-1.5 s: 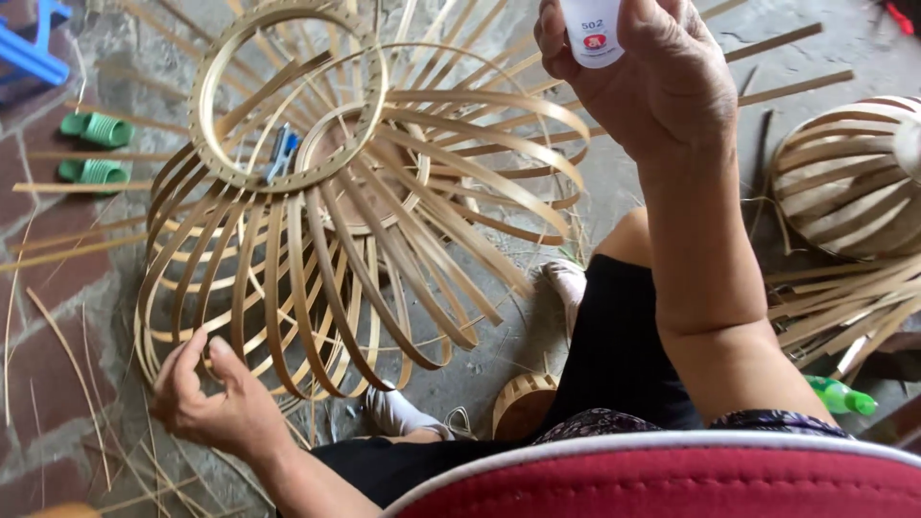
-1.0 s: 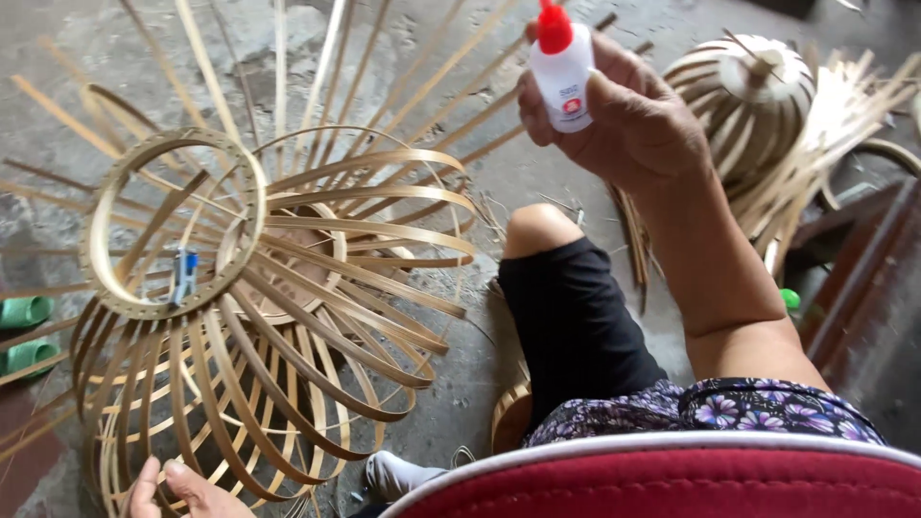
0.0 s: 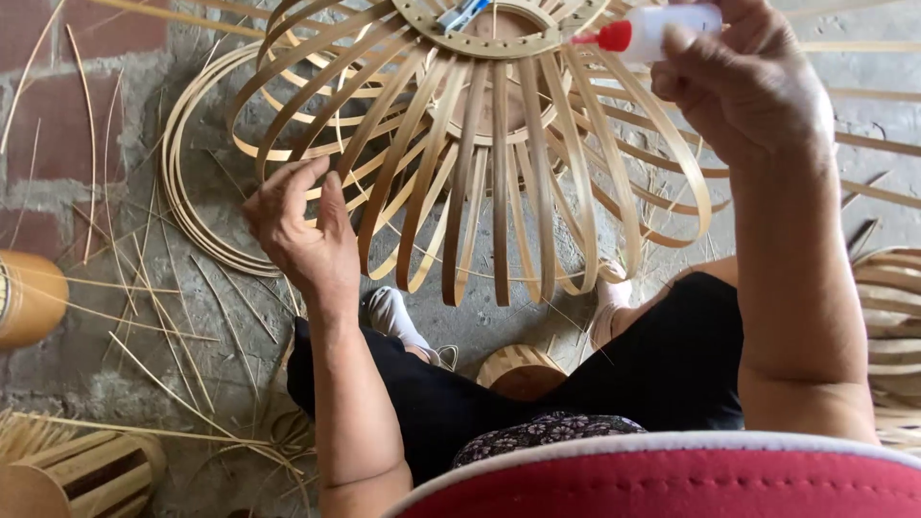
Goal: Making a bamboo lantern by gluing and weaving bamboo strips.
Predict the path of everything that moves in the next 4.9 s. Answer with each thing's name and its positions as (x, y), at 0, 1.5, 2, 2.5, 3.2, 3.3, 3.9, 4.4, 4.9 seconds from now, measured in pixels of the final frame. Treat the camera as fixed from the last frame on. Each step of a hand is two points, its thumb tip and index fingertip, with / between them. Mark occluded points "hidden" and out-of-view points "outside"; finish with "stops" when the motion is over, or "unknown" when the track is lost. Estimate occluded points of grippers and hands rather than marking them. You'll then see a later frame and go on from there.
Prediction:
white glue bottle with red cap: (662, 32) (614, 45) (642, 43) (627, 44) (655, 42) (661, 42) (619, 45) (574, 55) (563, 60)
left hand: (335, 176)/(324, 163) (351, 178)/(340, 168) (352, 180)/(342, 164) (353, 178)/(342, 161) (354, 179)/(344, 163) (353, 179)/(344, 163) (358, 184)/(347, 169) (361, 184)/(350, 169) (380, 183)/(366, 175)
right hand: (691, 33)/(684, 12) (610, 60)/(619, 45) (637, 62)/(644, 52) (619, 66)/(634, 44) (643, 59)/(656, 42) (649, 55)/(664, 43) (613, 58)/(623, 34) (568, 72)/(579, 57) (563, 80)/(572, 62)

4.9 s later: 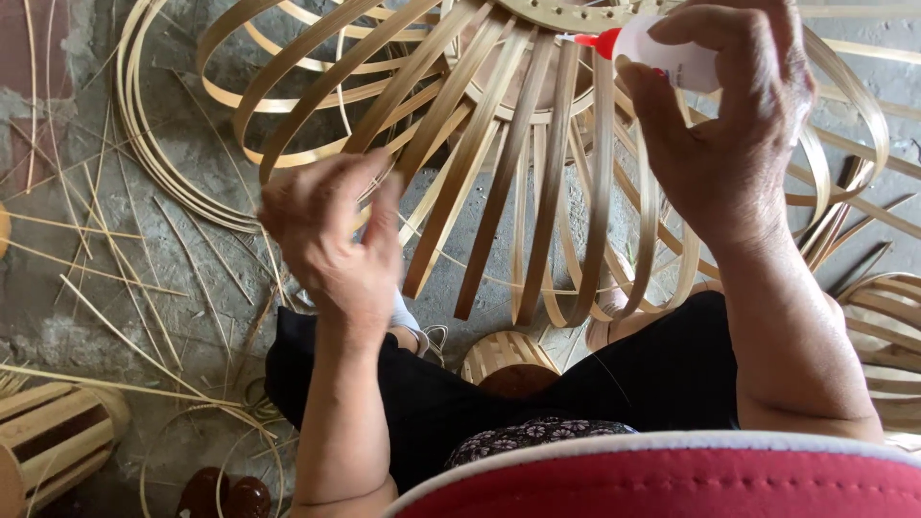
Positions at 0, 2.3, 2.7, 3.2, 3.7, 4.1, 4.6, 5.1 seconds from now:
bamboo lantern frame: (518, 94) outside outside outside (563, 37) (550, 54) (559, 49) (573, 61)

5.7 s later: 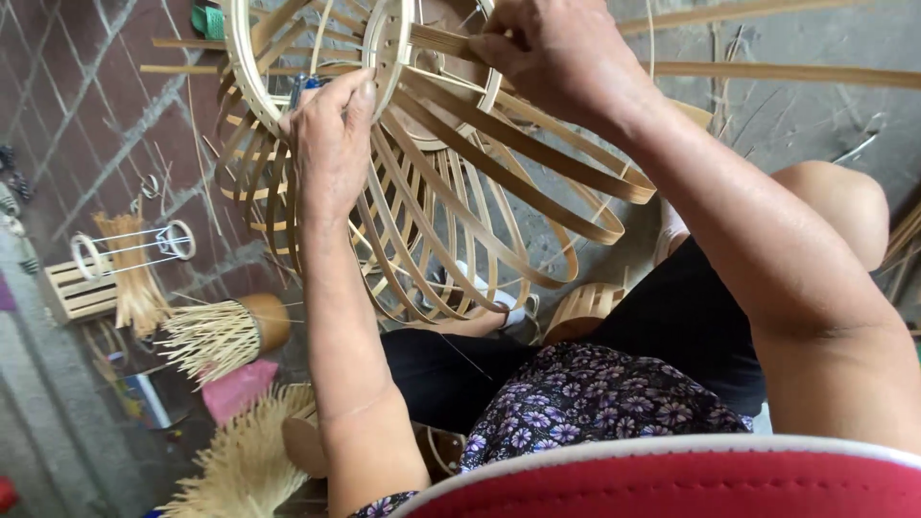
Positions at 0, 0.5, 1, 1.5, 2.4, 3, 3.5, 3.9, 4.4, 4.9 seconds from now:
bamboo lantern frame: (424, 108) (430, 87) (432, 93) (426, 103) (425, 109) (430, 109) (420, 126) (404, 139) (406, 127) (416, 125)
left hand: (375, 86)/(370, 70) (384, 88)/(383, 98) (388, 95)/(386, 100) (388, 101)/(390, 110) (394, 105)/(392, 113) (396, 96)/(396, 102) (394, 99)/(386, 124) (389, 113)/(383, 133) (388, 112)/(385, 126) (392, 114)/(391, 109)
right hand: (476, 45)/(484, 49) (469, 66)/(481, 74) (473, 82)/(487, 90) (471, 90)/(481, 103) (470, 89)/(481, 95) (697, 100)/(703, 82) outside unknown

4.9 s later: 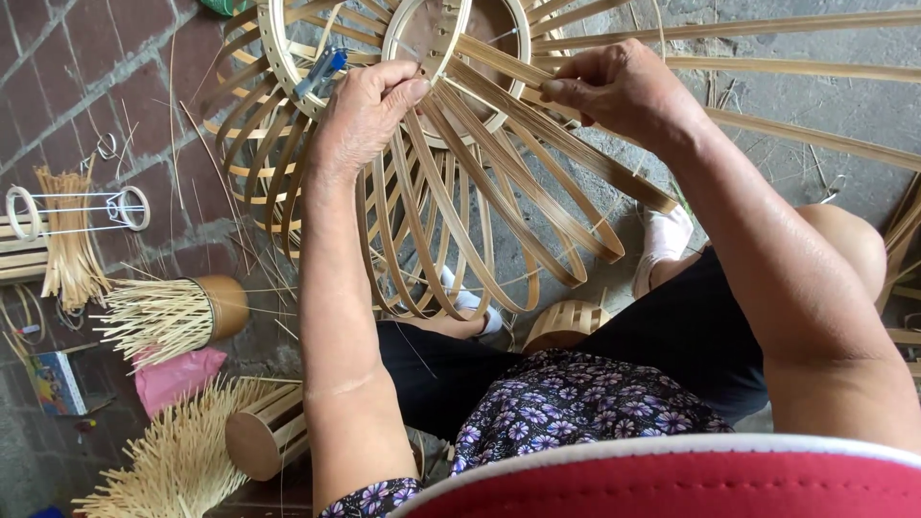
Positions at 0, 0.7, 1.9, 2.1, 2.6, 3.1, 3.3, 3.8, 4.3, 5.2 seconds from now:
left hand: (425, 88)/(424, 84) (427, 88)/(424, 78) (447, 46)/(453, 55) (443, 56)/(447, 57) (445, 69)/(447, 65) stops
right hand: (547, 90)/(551, 95) (541, 79)/(561, 51) outside (686, 58)/(680, 33) (511, 86)/(516, 82) (507, 85)/(512, 91) (511, 83)/(514, 88) (511, 85)/(517, 93) (510, 84)/(513, 97) (505, 77)/(514, 89)

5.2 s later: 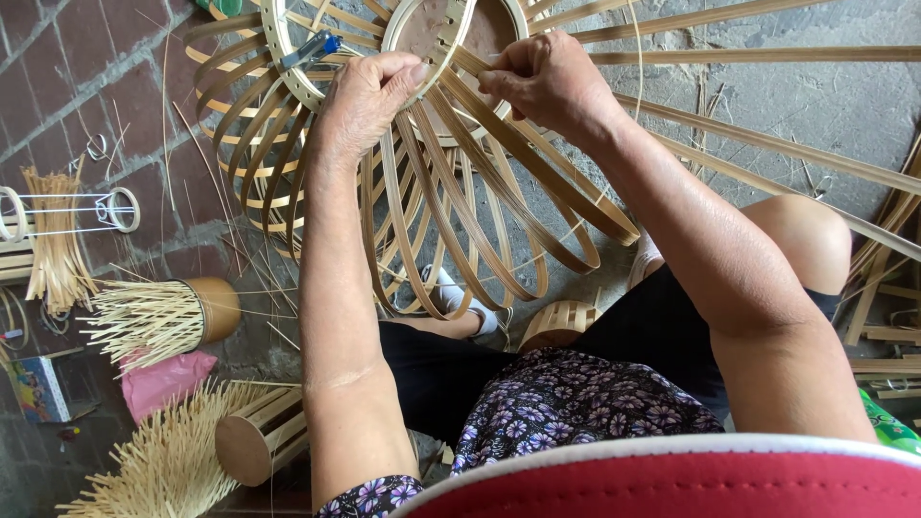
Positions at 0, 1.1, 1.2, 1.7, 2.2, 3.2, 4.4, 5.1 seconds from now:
bamboo lantern frame: (436, 98) (423, 98) (427, 97) (426, 105) (418, 104) (439, 102) (444, 101) (429, 97)
left hand: (425, 71)/(425, 67) (422, 67)/(424, 66) (425, 65)/(426, 64) (425, 32)/(410, 64) (429, 34)/(426, 58) (434, 56)/(435, 74) (440, 59)/(434, 84) (430, 52)/(419, 85)
right hand: (483, 76)/(492, 89) (640, 77)/(657, 51) (802, 121)/(802, 136) outside/(901, 201) outside (528, 95)/(534, 102) (523, 92)/(530, 107) (913, 194)/(878, 226)

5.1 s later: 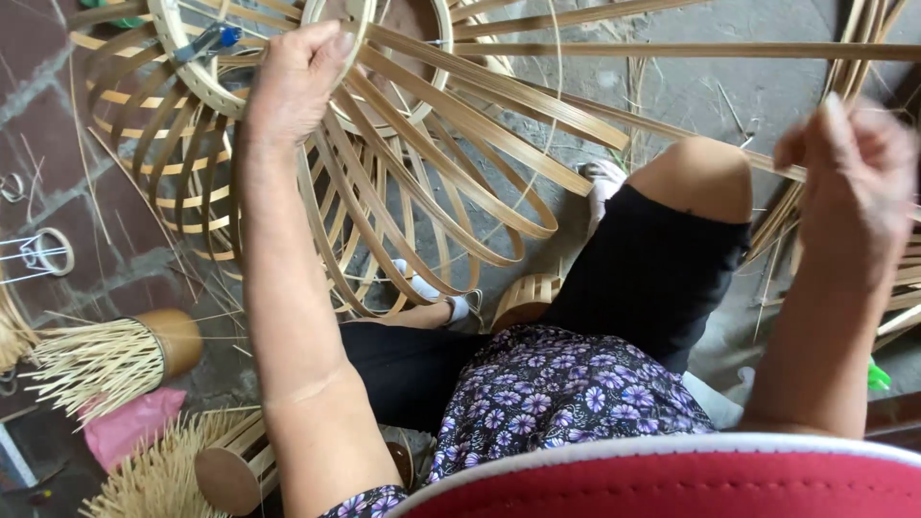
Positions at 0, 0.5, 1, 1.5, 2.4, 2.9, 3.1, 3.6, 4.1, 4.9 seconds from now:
bamboo lantern frame: (360, 86) (363, 96) (368, 84) (375, 85) (378, 81) (375, 78) (375, 79) (363, 92) (366, 86) (380, 76)
left hand: (352, 37)/(347, 74) (357, 36)/(356, 45) (358, 49)/(362, 35) (363, 60)/(357, 38) (366, 60)/(359, 39) (368, 56)/(361, 37) (364, 46)/(359, 28) (364, 21)/(359, 55) (362, 26)/(343, 61) (373, 43)/(353, 77)
right hand: (838, 128)/(811, 163) (920, 139)/(897, 148) outside (472, 60)/(477, 67) (459, 58)/(473, 75) (481, 40)/outside (824, 83)/(812, 98) outside/(920, 96) unknown

